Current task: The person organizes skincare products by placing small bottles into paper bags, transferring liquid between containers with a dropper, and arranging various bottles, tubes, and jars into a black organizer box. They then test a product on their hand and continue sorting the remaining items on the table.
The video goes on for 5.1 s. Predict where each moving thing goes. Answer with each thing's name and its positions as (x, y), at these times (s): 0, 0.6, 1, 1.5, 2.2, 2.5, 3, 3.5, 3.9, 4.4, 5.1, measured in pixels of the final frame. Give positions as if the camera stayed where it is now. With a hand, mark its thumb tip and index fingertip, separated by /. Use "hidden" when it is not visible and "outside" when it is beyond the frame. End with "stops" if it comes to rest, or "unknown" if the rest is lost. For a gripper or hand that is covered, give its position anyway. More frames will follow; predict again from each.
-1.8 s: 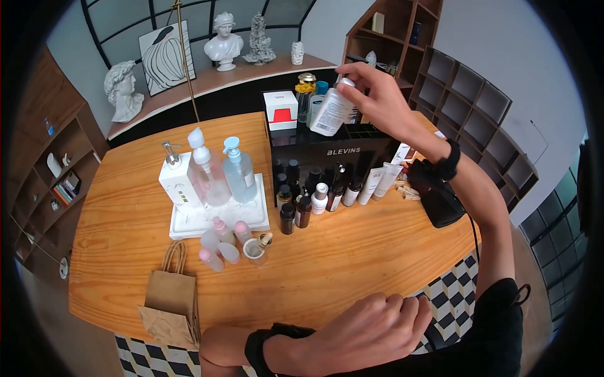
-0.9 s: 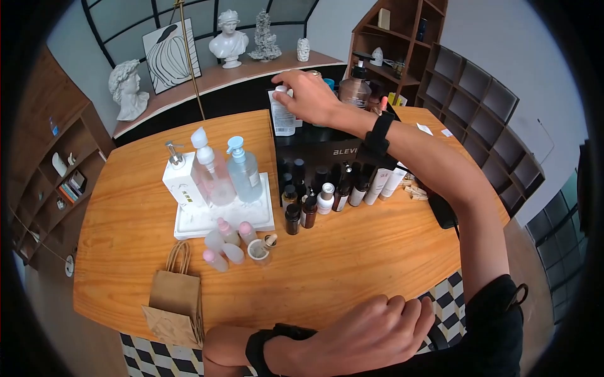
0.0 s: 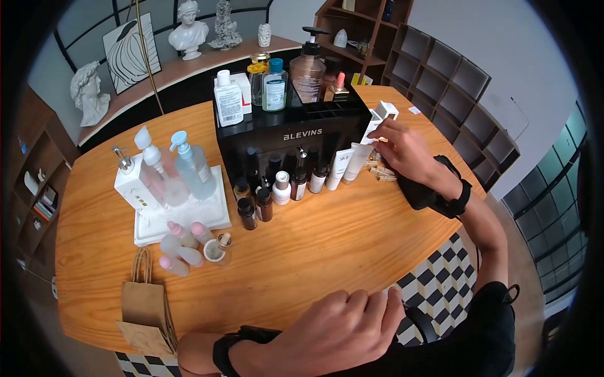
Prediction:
white SK-II tube: (338, 169) (344, 167) (353, 168) (304, 56) (261, 92) (262, 90) (257, 89) stops
white cream tube: (357, 161) (357, 169) (365, 169) (324, 74) (280, 99) (281, 96) (280, 94) (281, 93) (281, 93) (281, 93) (282, 86)
left hand: (385, 312)/(388, 295) (389, 314)/(388, 287) (367, 307)/(376, 286) (373, 318)/(381, 298) (382, 322)/(386, 302) (382, 318)/(386, 298) (380, 319)/(387, 296) (370, 315)/(384, 293) (383, 319)/(379, 294) (382, 317)/(378, 293) (380, 313)/(375, 290)
right hand: (378, 145)/(371, 137) (354, 161)/(356, 155) (368, 159)/(371, 157) (348, 43)/(342, 46) (269, 76)/(277, 75) (270, 76)/(277, 69) (264, 76)/(269, 68) (264, 73)/(264, 67) (263, 73)/(259, 65) (260, 73)/(258, 65) (285, 69)/(275, 58)

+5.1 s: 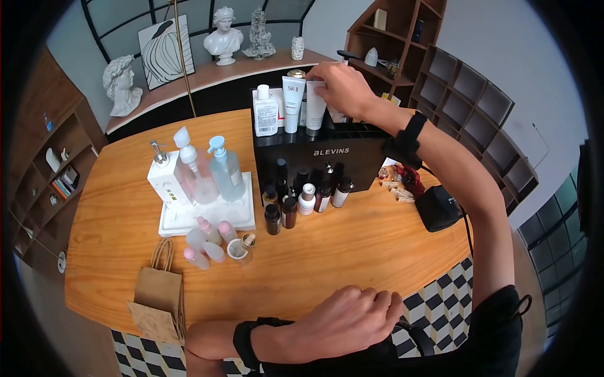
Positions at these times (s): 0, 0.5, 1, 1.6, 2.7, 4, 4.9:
small dark bottle with black cap: (273, 220) (273, 220) (273, 220) (268, 223) (262, 120) stops
amber bottle with white label: (289, 213) (289, 213) (289, 213) (284, 223) (282, 124) (277, 121) (277, 121)
left hand: (384, 321)/(381, 299) (382, 319)/(382, 298) (373, 317)/(378, 298) (370, 320)/(378, 300) (377, 320)/(385, 301) (371, 315)/(383, 296) (382, 321)/(384, 299)
right hand: (319, 89)/(311, 78) (323, 85)/(315, 71) (310, 231)/(300, 215) (275, 222)/(269, 209) (268, 110)/(264, 96) (286, 118)/(277, 96) (326, 202)/(309, 185)

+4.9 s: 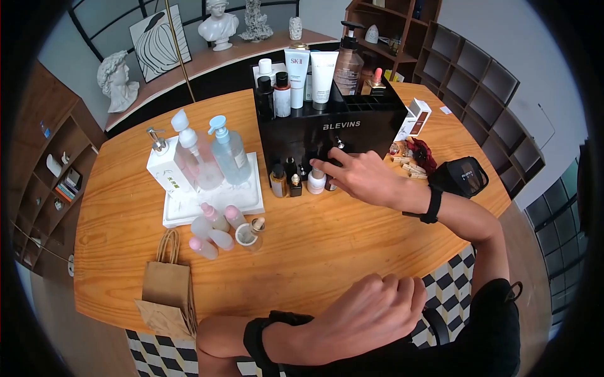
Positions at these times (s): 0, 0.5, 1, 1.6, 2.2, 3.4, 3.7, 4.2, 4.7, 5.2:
small round white bottle: (316, 180) (319, 181) (322, 110) (302, 91) (296, 95) stops
amber bottle with white label: (331, 184) (335, 181) (349, 128) (324, 97) (321, 98) (319, 91) stops
amber bottle with white label: (351, 170) (351, 170) (351, 170) (351, 170) (351, 170) (354, 173) (355, 165) (335, 93) (326, 101) (326, 101)
left hand: (404, 306)/(405, 282) (403, 306)/(406, 282) (399, 307)/(405, 284) (395, 304)/(408, 283) (397, 304)/(406, 284) (402, 306)/(405, 279) (396, 305)/(403, 283) (392, 307)/(405, 286) (390, 302)/(402, 281) (394, 305)/(402, 282)
right hand: (338, 180)/(319, 162) (329, 182)/(322, 169) (346, 107)/(340, 85) (309, 85)/(307, 69) (318, 85)/(312, 71) (359, 169)/(356, 158) (363, 144)/(358, 131) (342, 81)/(340, 65) (329, 93)/(339, 71) (293, 189)/(280, 167)

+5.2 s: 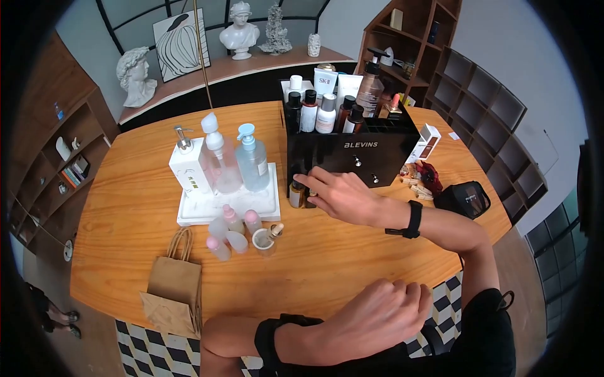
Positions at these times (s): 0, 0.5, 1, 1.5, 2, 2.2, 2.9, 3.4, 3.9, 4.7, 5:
small yellow bottle with black cap: (296, 193) (296, 200) (333, 115) (333, 120) stops
tiny dark serum bottle with gold top: (311, 200) (311, 200) (311, 200) (311, 200) (311, 199) (312, 205) (313, 123) stops
left hand: (401, 309)/(409, 288) (400, 309)/(409, 289) (406, 311)/(412, 287) (398, 313)/(411, 286) (395, 313)/(412, 287) (395, 314)/(411, 288) (399, 306)/(407, 286) (401, 307)/(410, 286) (404, 289)/(400, 275) (225, 279)/(199, 254) (226, 267)/(196, 243)
right hand: (312, 199)/(301, 178) (300, 197)/(297, 186) (334, 101)/(334, 88) (339, 118)/(343, 112) (316, 199)/(313, 191) (317, 201)/(312, 193) (314, 126)/(312, 121) (325, 138)/(318, 128) (382, 248)/(355, 241) (312, 239)/(308, 224) (279, 240)/(273, 203)

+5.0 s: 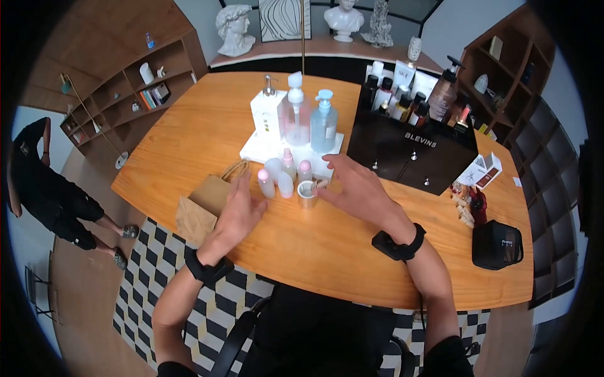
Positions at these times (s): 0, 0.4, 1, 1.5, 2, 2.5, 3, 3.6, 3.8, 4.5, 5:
small frosted travel bottle: (267, 186) (267, 185) (265, 187) (310, 208) (318, 210) (324, 228) (320, 240) (315, 246) (316, 244) (315, 240) (308, 231)
round pink bottle cap: (263, 175) (263, 175) (263, 178) (313, 199) (325, 197) (341, 215) (333, 232) (326, 245) (323, 242) (329, 233) (341, 238)
small clear jar with white rim: (308, 193) (307, 192) (316, 199) (344, 208) stops
dropper with gold collar: (320, 186) (317, 187) (326, 196) (355, 205) stops
left hand: (265, 201)/(248, 173) (273, 195)/(260, 179) (269, 194)/(259, 184) (308, 218)/(300, 201) (317, 223)/(315, 204) (324, 239)/(320, 219) (318, 249)/(316, 233) (312, 257)/(312, 238) (313, 255)/(314, 238) (313, 250)/(310, 234) (304, 242)/(302, 226)
right hand: (320, 192)/(327, 160) (308, 200)/(315, 162) (318, 205)/(322, 164) (346, 218)/(349, 175) (350, 203)/(356, 183) (334, 214)/(342, 213) (330, 232)/(335, 223) (323, 248)/(330, 236) (327, 249)/(331, 237) (329, 242)/(331, 227) (349, 248)/(347, 234)

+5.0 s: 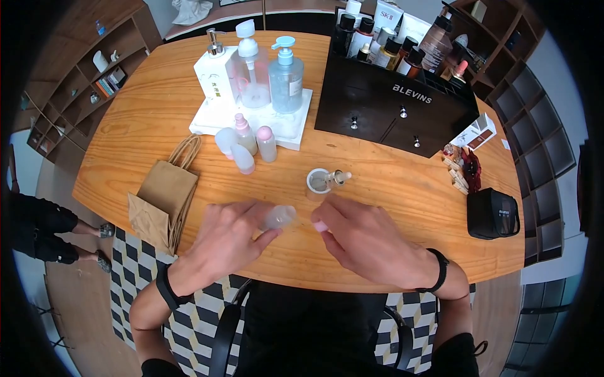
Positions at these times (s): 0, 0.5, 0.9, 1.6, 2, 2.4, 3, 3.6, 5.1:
small frosted travel bottle: (277, 218) (271, 199) (276, 196) (274, 180) (284, 183) (287, 187) (294, 186) (296, 187) (279, 188)
dropper with gold collar: (337, 178) (337, 178) (333, 174) (338, 170) (331, 176) (331, 177) (348, 157) (340, 163) (332, 178)
left hand: (274, 233)/(269, 212) (270, 216)/(262, 194) (273, 213)/(265, 191) (278, 196)/(274, 180) (283, 200)/(277, 174) (285, 202)/(281, 177) (291, 201)/(288, 178) (293, 201)/(290, 178) (276, 203)/(271, 179)
right hand: (331, 237)/(326, 221) (343, 203)/(351, 193) (341, 175)/(339, 170) (343, 169)/(343, 166) (338, 173)/(340, 172) (335, 176)/(336, 172) (354, 156)/(356, 151) (346, 161)/(345, 157) (338, 175)/(337, 171)

